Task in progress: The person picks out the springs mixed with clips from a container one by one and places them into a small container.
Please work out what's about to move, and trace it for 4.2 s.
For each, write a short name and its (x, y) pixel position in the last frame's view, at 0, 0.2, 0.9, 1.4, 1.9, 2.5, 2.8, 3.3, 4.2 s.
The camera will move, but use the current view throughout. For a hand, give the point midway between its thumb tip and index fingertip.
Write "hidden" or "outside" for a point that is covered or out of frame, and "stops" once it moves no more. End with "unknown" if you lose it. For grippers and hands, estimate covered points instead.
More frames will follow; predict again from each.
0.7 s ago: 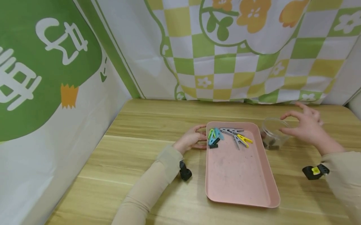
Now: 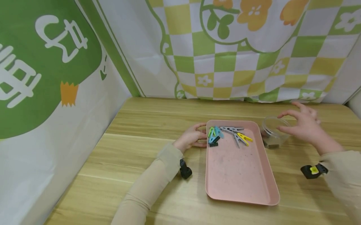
right hand: (271, 122) (270, 121) (256, 126) (245, 131) (230, 135) (214, 136) (211, 134) (209, 134) (211, 143)

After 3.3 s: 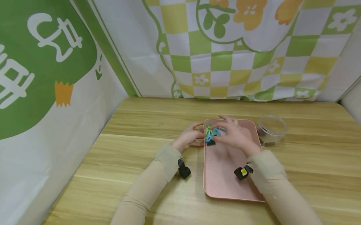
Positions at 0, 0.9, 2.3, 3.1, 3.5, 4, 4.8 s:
right hand: (206, 133) (208, 142) (208, 142) stops

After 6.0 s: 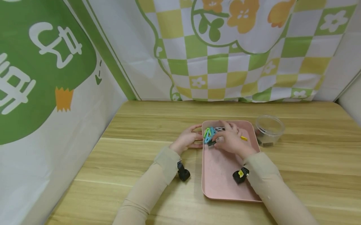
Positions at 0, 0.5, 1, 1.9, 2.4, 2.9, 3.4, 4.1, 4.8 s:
small black spring: (212, 144) (212, 141) (212, 136) (219, 127) (226, 124) (236, 126) (248, 128) (264, 121) (270, 122)
right hand: (208, 143) (209, 140) (210, 136) (216, 127) (222, 124) (233, 127) (244, 127) (260, 121) (265, 121)

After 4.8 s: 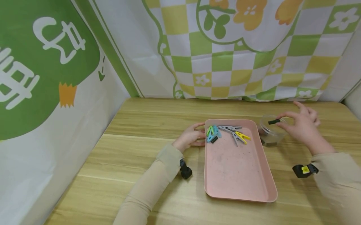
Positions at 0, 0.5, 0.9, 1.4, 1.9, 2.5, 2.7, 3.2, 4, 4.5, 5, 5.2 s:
right hand: (270, 121) (267, 120) (267, 119) (263, 120) (259, 120) (245, 119) (236, 122) (222, 125) (211, 134) (210, 137) stops

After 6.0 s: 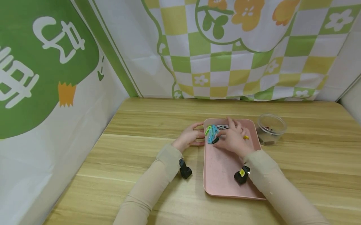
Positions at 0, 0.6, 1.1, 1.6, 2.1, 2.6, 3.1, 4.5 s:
small black spring: (215, 141) (216, 140) (216, 140) (216, 140) (216, 139) (216, 137) (215, 135) (228, 112)
right hand: (209, 141) (210, 140) (210, 140) (210, 140) (210, 139) (210, 137) (210, 134) (223, 114)

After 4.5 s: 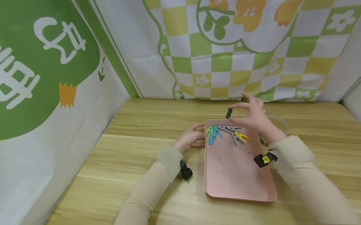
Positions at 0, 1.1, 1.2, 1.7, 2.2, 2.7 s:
small black spring: (229, 113) (272, 111) (274, 112) (280, 115) (278, 119) hidden
right hand: (224, 115) (266, 112) (268, 112) (274, 116) stops

